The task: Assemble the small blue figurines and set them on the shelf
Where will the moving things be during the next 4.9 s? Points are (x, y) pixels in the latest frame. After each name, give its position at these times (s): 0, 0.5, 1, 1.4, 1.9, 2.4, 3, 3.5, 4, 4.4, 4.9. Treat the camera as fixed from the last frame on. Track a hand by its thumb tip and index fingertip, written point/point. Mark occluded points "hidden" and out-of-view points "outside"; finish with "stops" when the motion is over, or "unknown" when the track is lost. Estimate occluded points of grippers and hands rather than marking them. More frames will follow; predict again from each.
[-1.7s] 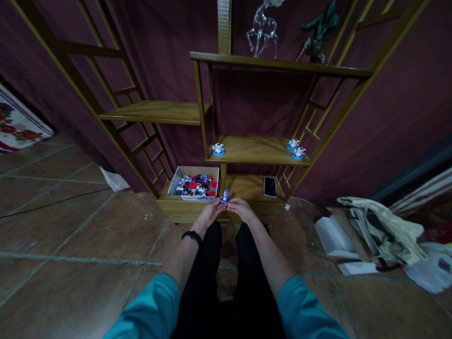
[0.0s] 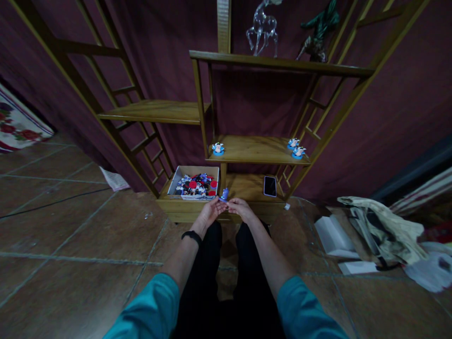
left hand: (219, 198)/(223, 201) (223, 200)/(224, 196) (226, 204)/(224, 196) (224, 202)/(223, 196) (226, 204)/(224, 197) (225, 202)/(224, 197) stops

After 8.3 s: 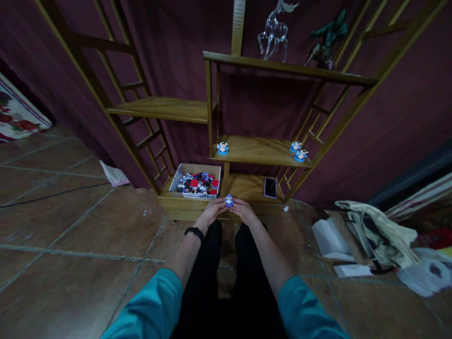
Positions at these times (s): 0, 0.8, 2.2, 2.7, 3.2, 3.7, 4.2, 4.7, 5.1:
small blue and white figurine: (229, 202) (230, 200) (237, 205) (238, 207) (239, 207) (238, 207) (232, 202) (232, 197) (232, 197)

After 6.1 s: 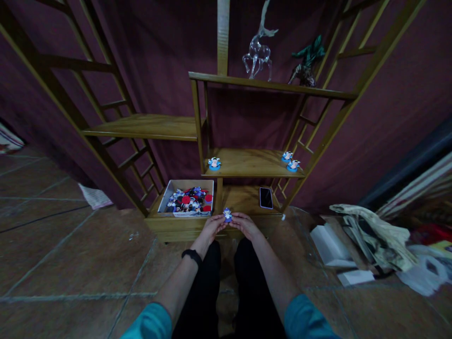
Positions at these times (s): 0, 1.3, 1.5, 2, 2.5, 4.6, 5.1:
small blue and white figurine: (227, 215) (231, 215) (231, 216) (234, 216) (243, 206) (278, 163) (277, 163)
left hand: (227, 218)/(227, 218) (229, 220)/(228, 214) (229, 220)/(229, 215) (231, 221)/(231, 215) (230, 218)/(229, 212) (226, 215)/(227, 213) (219, 214)/(219, 212)
right hand: (232, 218)/(232, 216) (234, 218)/(234, 217) (232, 219)/(231, 216) (232, 218)/(232, 216) (241, 207)/(242, 205) (277, 162)/(277, 157) (247, 203)/(245, 201)

